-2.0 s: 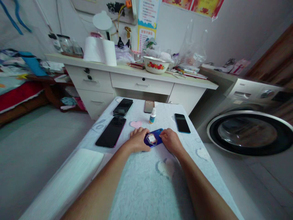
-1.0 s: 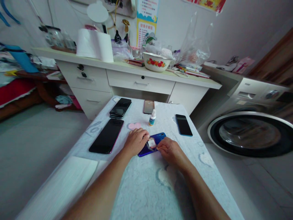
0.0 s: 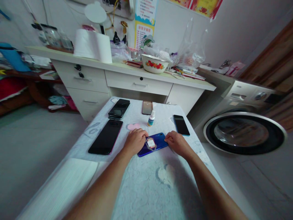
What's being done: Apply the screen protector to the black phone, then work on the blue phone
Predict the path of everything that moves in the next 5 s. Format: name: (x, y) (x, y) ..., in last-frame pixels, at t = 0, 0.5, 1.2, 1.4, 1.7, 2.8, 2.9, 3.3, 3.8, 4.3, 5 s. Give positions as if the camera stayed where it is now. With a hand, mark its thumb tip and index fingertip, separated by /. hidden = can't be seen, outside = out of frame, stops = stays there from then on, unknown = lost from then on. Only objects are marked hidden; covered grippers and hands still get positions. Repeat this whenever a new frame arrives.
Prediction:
left hand: (144, 136)/(148, 138) (144, 136)/(148, 138) (147, 157)/(148, 139) (147, 155)/(149, 139) (145, 153)/(150, 138) (141, 135)/(144, 135) stops
right hand: (167, 140)/(165, 141) (164, 133)/(161, 134) (159, 133)/(157, 134) (156, 135)/(153, 136) (160, 134)/(157, 135) (161, 138)/(158, 139) (161, 139)/(158, 140) (162, 137)/(160, 138) (162, 140)/(160, 141) (166, 141)/(164, 141) (162, 143)/(159, 143)

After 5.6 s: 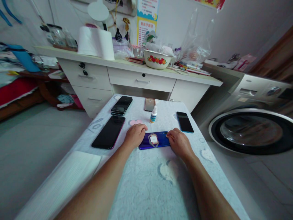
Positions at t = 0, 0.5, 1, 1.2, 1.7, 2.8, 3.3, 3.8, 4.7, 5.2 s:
left hand: (144, 129)/(147, 131) (143, 130)/(147, 131) (143, 130)/(147, 131) (143, 130)/(147, 131) (143, 132)/(146, 133) (147, 142)/(146, 135) (147, 151)/(147, 136) stops
right hand: (169, 136)/(167, 136) (169, 135)/(167, 136) (161, 138)/(159, 139) (161, 138)/(157, 138) (161, 135)/(158, 135) (159, 136)/(156, 136) (160, 138)/(156, 139) (157, 140)/(154, 140) (156, 137)/(152, 137) (156, 139)/(153, 141)

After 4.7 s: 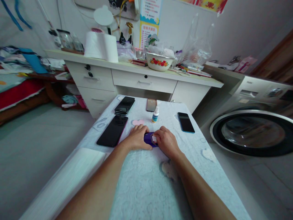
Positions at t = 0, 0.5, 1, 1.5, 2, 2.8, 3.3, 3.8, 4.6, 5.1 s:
right hand: (158, 136)/(154, 137) (158, 138)/(155, 140) (158, 134)/(155, 134) (161, 132)/(158, 133) (155, 132)/(152, 133) (163, 131)/(161, 132) (156, 135)/(153, 137) (156, 133)/(154, 134) stops

